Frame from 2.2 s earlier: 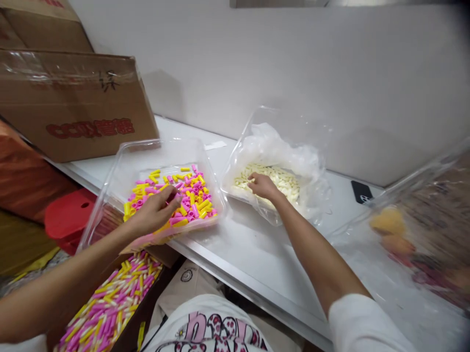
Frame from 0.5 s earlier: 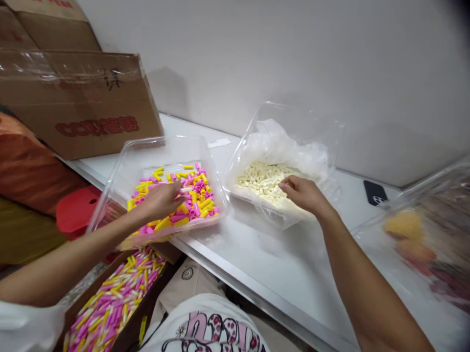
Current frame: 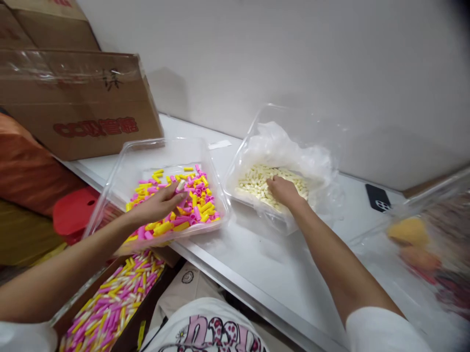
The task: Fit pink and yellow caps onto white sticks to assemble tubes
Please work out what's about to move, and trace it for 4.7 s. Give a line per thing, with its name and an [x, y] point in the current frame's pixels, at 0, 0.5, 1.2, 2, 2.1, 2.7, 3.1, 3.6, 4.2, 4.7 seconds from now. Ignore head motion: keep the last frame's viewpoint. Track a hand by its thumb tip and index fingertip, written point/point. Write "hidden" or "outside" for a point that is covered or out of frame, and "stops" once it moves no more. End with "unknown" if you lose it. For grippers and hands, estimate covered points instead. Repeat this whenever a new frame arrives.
bunch of pink tubes with white tips: [178, 188] [224, 219] [234, 238] [170, 181] [178, 184] [233, 216] [240, 226] [220, 221] [169, 190] [221, 220]
white stick: hidden [251, 210] [245, 235] hidden hidden hidden hidden hidden hidden hidden
white stick: hidden hidden hidden hidden hidden [261, 218] [264, 229] hidden hidden hidden
left hand: [192, 197]/[185, 202] [237, 226]/[235, 231] [235, 244]/[240, 249] [183, 193]/[171, 197] [195, 190]/[182, 199] [244, 214]/[247, 221] [253, 226]/[254, 229] [227, 231]/[224, 227] [182, 203]/[175, 203] [237, 229]/[228, 239]
right hand: [271, 188]/[268, 187] [260, 209]/[257, 211] [248, 237]/[241, 240] [273, 185]/[269, 184] [272, 185]/[270, 185] [268, 222]/[262, 220] [269, 230]/[265, 236] [269, 215]/[265, 218] [266, 187]/[263, 187] [265, 213]/[262, 213]

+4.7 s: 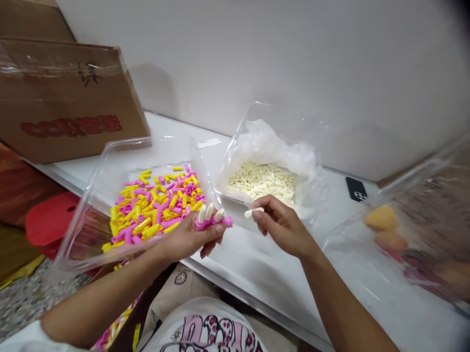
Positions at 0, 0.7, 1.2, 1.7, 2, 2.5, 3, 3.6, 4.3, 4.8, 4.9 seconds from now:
bunch of pink tubes with white tips: [211, 218] [255, 268] [250, 246] [255, 246] [253, 252] [256, 288] [240, 232] [237, 243] [238, 240] [252, 256] [252, 258]
clear plastic cap: hidden hidden hidden [301, 257] [285, 263] hidden hidden hidden hidden hidden hidden
left hand: [227, 226]/[220, 236] [248, 270]/[260, 268] [265, 253]/[257, 258] [269, 258]/[252, 260] [269, 266]/[255, 266] [250, 278]/[254, 273] [228, 234]/[237, 223] [242, 249]/[235, 255] [250, 247]/[244, 252] [265, 269]/[256, 273] [259, 269]/[254, 275]
right hand: [254, 209]/[252, 209] [270, 254]/[265, 256] [326, 250]/[322, 250] [308, 263]/[303, 253] [288, 268]/[284, 260] [270, 264]/[279, 284] [361, 260]/[356, 258] [329, 255]/[319, 249] [345, 246]/[343, 247] [286, 267]/[277, 257] [283, 269]/[276, 263]

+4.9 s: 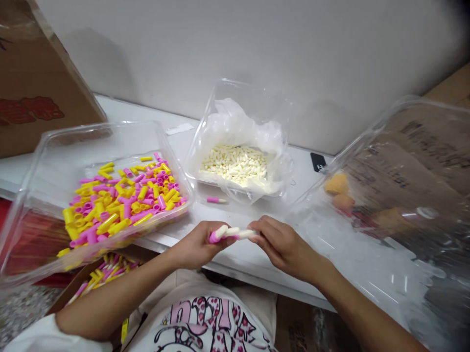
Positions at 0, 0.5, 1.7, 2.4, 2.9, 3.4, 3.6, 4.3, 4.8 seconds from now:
bunch of pink tubes with white tips: [226, 234] [227, 261] [211, 219] [231, 250] [218, 212] [218, 225] [225, 227] [236, 239] [234, 241]
left hand: [233, 242]/[229, 249] [227, 249]/[231, 245] [218, 220]/[212, 228] [237, 244]/[234, 248] [217, 217]/[221, 209] [225, 233]/[216, 236] [232, 232]/[226, 240] [232, 244]/[226, 244] [230, 240]/[228, 237]
right hand: [254, 238]/[248, 234] [246, 233]/[255, 257] [305, 213]/[308, 212] [247, 238]/[250, 246] [303, 218]/[303, 223] [314, 214]/[308, 215] [295, 217]/[289, 212] [242, 226]/[245, 251] [238, 231]/[247, 249]

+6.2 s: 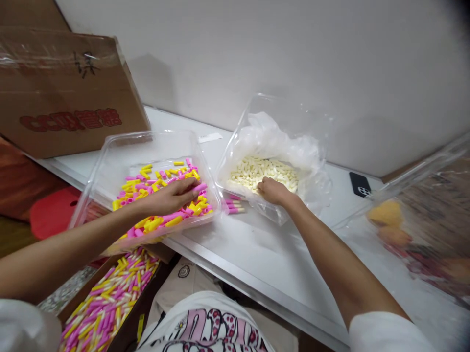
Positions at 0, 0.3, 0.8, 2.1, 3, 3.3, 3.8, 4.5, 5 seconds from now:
bunch of pink tubes with white tips: [199, 188] [224, 209] [237, 220] [172, 191] [180, 184] [188, 188] [215, 203] [209, 218] [173, 190]
white stick: hidden [252, 191] [251, 214] hidden hidden hidden hidden hidden hidden
left hand: [201, 194]/[195, 201] [225, 213]/[219, 223] [236, 223]/[231, 235] [178, 196]/[175, 198] [193, 191]/[192, 194] [203, 197]/[200, 204] [226, 210]/[219, 222] [215, 226]/[209, 227] [172, 202]/[165, 199]
right hand: [261, 188]/[262, 192] [258, 180]/[254, 187] [252, 216]/[250, 213] [257, 175]/[254, 169] [259, 173]/[256, 170] [261, 172]/[262, 172] [235, 203]/[231, 204] [225, 209]/[222, 207] [261, 176]/[263, 176]

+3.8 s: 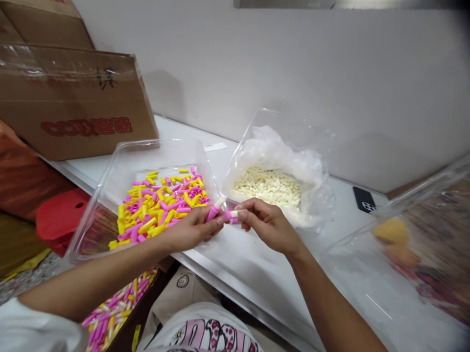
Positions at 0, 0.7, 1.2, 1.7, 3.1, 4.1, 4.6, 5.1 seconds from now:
bunch of pink tubes with white tips: [220, 212] [214, 227] [177, 197] [179, 184] [184, 183] [177, 182] [206, 201] [232, 224]
white stick: hidden hidden hidden hidden hidden hidden [233, 210] [254, 222]
left hand: [231, 220]/[223, 231] [219, 235]/[213, 236] [176, 208]/[169, 206] [197, 192]/[190, 196] [184, 192]/[179, 193] [185, 192]/[182, 193] [220, 204]/[220, 204] [246, 238]/[244, 237]
right hand: [240, 213]/[236, 214] [229, 219]/[227, 217] [264, 186]/[266, 186] [246, 193]/[248, 193] [255, 188]/[255, 193] [267, 181]/[266, 187] [238, 213]/[234, 209] [260, 222]/[255, 222]

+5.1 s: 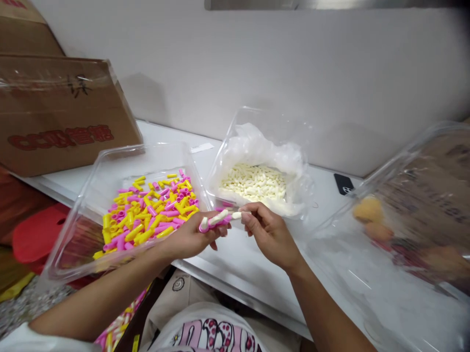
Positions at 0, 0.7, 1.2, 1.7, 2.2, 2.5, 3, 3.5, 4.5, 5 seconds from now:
bunch of pink tubes with white tips: [217, 220] [246, 255] [239, 247] [237, 248] [241, 279] [243, 261] [236, 240] [236, 244] [237, 250] [234, 242]
clear plastic cap: hidden hidden hidden [275, 246] [260, 261] hidden hidden hidden hidden hidden
left hand: [230, 231]/[230, 231] [239, 264]/[247, 262] [253, 254]/[245, 263] [249, 259]/[245, 263] [237, 268]/[240, 267] [234, 256]/[239, 252] [235, 246]/[238, 240] [247, 250]/[239, 260] [231, 248]/[237, 244] [240, 245]/[236, 246]
right hand: [243, 215]/[239, 215] [278, 252]/[271, 250] unknown

